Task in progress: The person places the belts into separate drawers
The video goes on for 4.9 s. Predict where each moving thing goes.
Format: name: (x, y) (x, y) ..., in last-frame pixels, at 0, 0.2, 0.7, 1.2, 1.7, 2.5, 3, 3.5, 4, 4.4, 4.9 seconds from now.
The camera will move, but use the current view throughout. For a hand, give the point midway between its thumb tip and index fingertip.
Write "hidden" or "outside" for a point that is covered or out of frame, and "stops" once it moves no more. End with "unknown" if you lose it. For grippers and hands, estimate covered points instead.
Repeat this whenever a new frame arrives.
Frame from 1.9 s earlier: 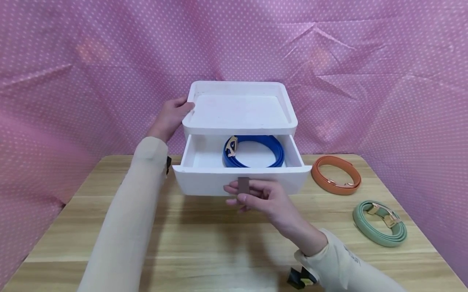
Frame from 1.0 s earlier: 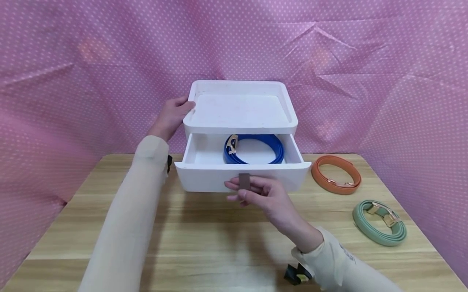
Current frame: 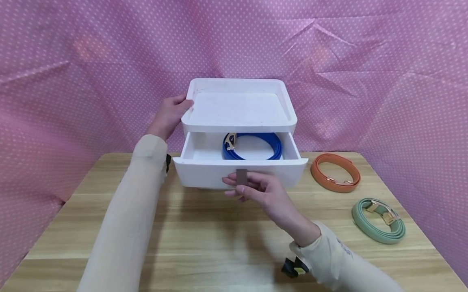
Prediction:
white plastic drawer with brown tab: (241, 167) (242, 166) (241, 163) (241, 161) (242, 160) (241, 157) (242, 157) (240, 155) (240, 152) stops
right hand: (228, 181) (229, 180) (228, 176) (229, 172) (229, 171) (229, 167) (229, 167) (229, 164) (229, 161) stops

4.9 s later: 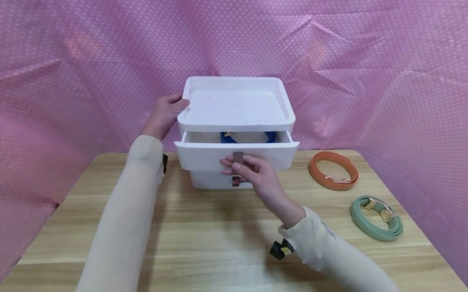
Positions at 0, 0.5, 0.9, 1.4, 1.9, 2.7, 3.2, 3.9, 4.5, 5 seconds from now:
right hand: (226, 161) (226, 159) (225, 158) (226, 156) (226, 155) (227, 152) (227, 150) (227, 148) stops

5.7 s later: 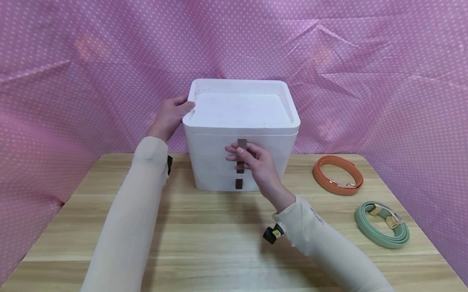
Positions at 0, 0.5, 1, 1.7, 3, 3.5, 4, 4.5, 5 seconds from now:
right hand: (231, 147) (232, 147) (235, 160) (238, 173) (233, 176) (233, 178) (233, 179) (233, 182) (233, 184)

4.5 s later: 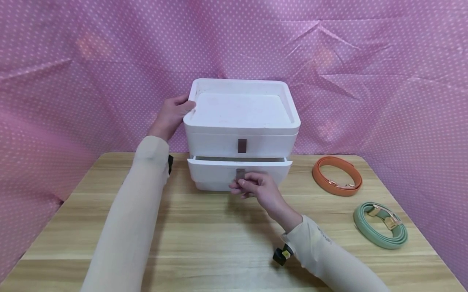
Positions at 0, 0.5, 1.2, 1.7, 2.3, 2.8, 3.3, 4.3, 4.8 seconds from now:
white plastic drawer with brown tab: (240, 170) (240, 171) (240, 172) (240, 174) (241, 177) (241, 178) (241, 180) (241, 183) (242, 185)
right hand: (233, 181) (234, 183) (234, 186) (234, 188) (234, 191) (235, 193) (234, 195) (235, 198) (235, 200)

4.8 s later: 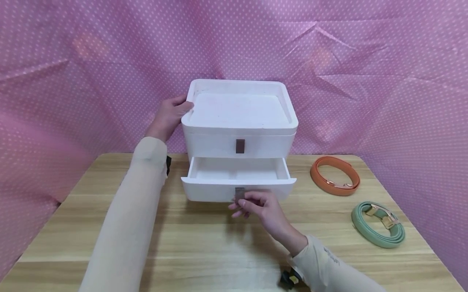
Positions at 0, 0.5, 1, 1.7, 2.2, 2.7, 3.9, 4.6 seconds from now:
white plastic drawer with brown tab: (240, 185) (239, 186) (239, 187) (239, 189) (239, 190) (239, 191) stops
right hand: (232, 200) (232, 202) (232, 204) (233, 207) (233, 209) (233, 210) (234, 215) (233, 215)

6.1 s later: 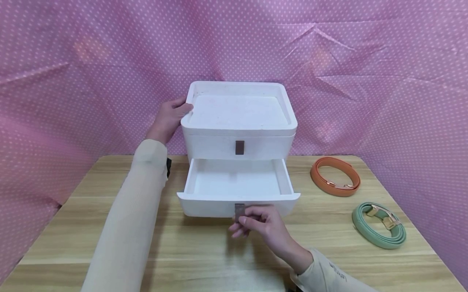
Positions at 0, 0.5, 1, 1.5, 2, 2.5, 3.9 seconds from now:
right hand: (233, 220) (233, 222) (233, 223) (232, 224) (233, 225) (233, 226) (271, 234)

